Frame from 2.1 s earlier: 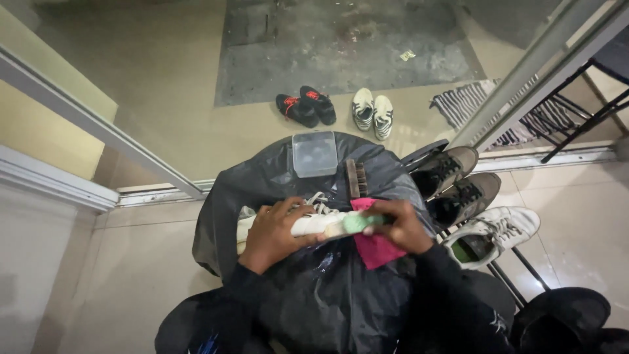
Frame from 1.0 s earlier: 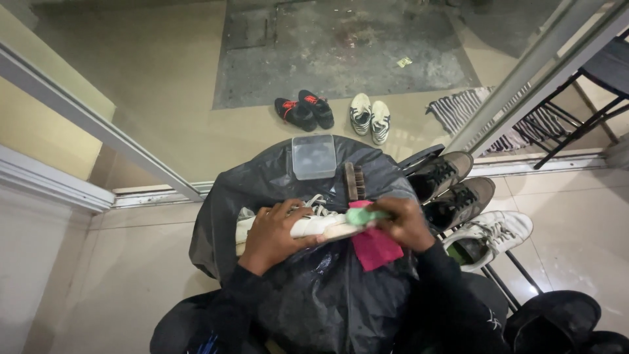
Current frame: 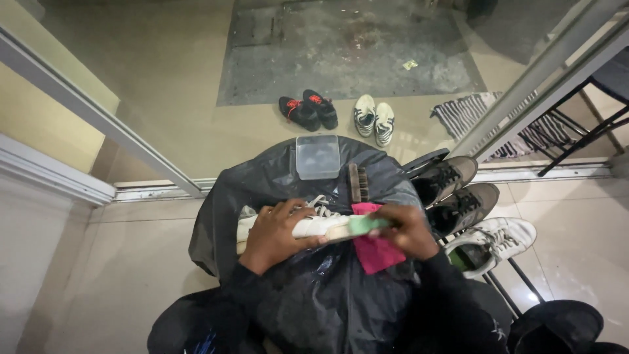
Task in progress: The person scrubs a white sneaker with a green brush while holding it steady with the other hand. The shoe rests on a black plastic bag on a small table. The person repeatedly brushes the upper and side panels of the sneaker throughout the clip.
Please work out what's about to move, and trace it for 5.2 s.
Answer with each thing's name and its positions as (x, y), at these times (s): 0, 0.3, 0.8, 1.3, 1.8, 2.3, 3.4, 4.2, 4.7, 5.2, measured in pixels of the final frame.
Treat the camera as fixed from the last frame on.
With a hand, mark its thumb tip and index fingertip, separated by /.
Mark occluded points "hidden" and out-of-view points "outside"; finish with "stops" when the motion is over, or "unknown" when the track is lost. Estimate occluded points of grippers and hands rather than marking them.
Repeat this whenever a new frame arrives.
green scrub brush: (367, 224) (357, 231) (368, 222) (361, 228) (320, 152) (348, 159) (356, 224) (368, 222) (374, 225) (368, 225)
right hand: (367, 230)/(368, 217) (356, 240)/(359, 224) (367, 229)/(369, 214) (364, 234)/(363, 220) (329, 158)/(329, 153) (351, 167)/(355, 160) (356, 233)/(356, 219) (367, 229)/(369, 216) (376, 233)/(375, 218) (369, 235)/(371, 221)

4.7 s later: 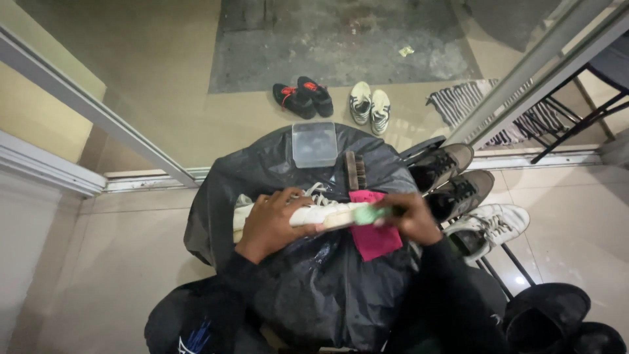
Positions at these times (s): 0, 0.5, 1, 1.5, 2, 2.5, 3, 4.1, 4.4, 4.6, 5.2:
green scrub brush: (371, 213) (366, 214) (369, 219) (372, 212) (360, 219) (381, 211) (355, 220) (369, 217) (358, 224) (366, 215) (318, 144)
right hand: (373, 222)/(373, 207) (366, 224)/(369, 210) (372, 225)/(371, 212) (372, 219)/(373, 207) (363, 228)/(364, 214) (385, 216)/(385, 206) (355, 228)/(358, 215) (371, 225)/(370, 209) (361, 232)/(358, 216) (369, 224)/(367, 210) (325, 147)/(326, 140)

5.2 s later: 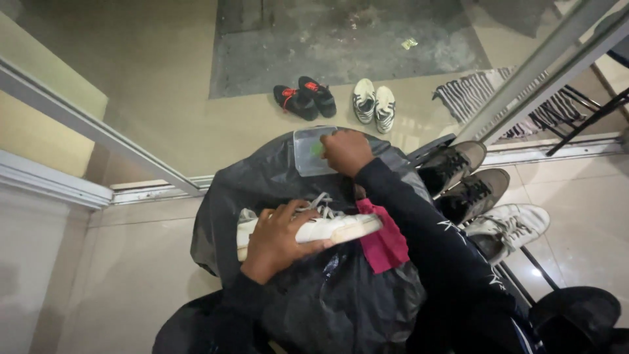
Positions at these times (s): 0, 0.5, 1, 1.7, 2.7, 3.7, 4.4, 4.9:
green scrub brush: (320, 150) (356, 177) (384, 214) (377, 219) (375, 224) (381, 224) (373, 228) (380, 228)
right hand: (328, 154)/(328, 146) (368, 183)/(364, 175) (388, 221)/(386, 208) (383, 223)/(382, 212) (376, 230)/(374, 217) (383, 233)/(386, 222) (377, 236)/(375, 222) (380, 235)/(383, 224)

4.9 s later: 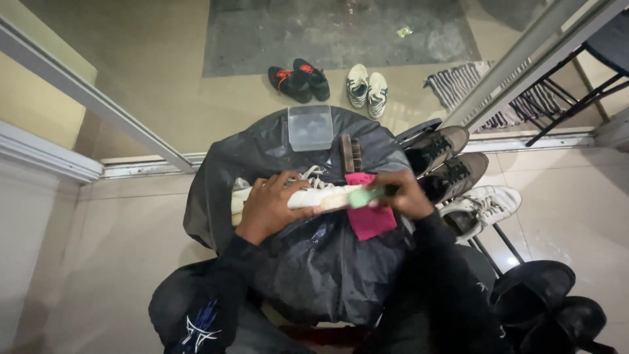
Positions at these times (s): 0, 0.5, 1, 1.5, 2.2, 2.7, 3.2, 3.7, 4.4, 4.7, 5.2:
green scrub brush: (366, 197) (357, 198) (377, 190) (359, 198) (352, 203) (375, 190) (347, 198) (373, 188) (358, 194) (349, 197) (363, 191)
right hand: (366, 204)/(369, 193) (359, 206)/(359, 194) (383, 196)/(379, 185) (360, 206)/(360, 193) (353, 211)/(353, 198) (377, 198)/(377, 186) (347, 206)/(346, 191) (380, 197)/(374, 186) (365, 201)/(360, 189) (357, 203)/(351, 190) (369, 197)/(366, 185)

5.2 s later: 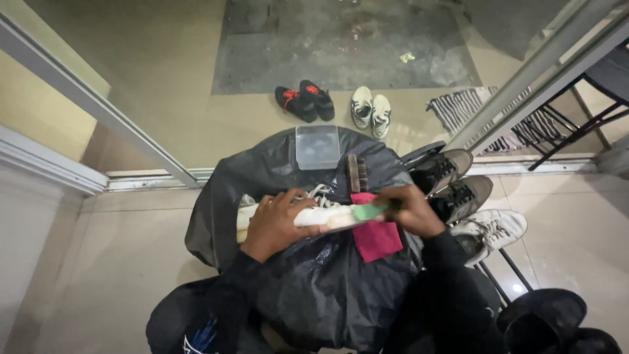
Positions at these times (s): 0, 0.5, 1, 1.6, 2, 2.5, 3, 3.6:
green scrub brush: (371, 210) (367, 211) (351, 218) (370, 210) (371, 209) (349, 222) (373, 210) (355, 217)
right hand: (376, 217)/(373, 205) (374, 217)/(369, 203) (355, 225)/(351, 211) (380, 214)/(374, 202) (380, 215)/(373, 201) (352, 229)/(352, 215) (380, 215)/(376, 204) (356, 226)/(356, 211)

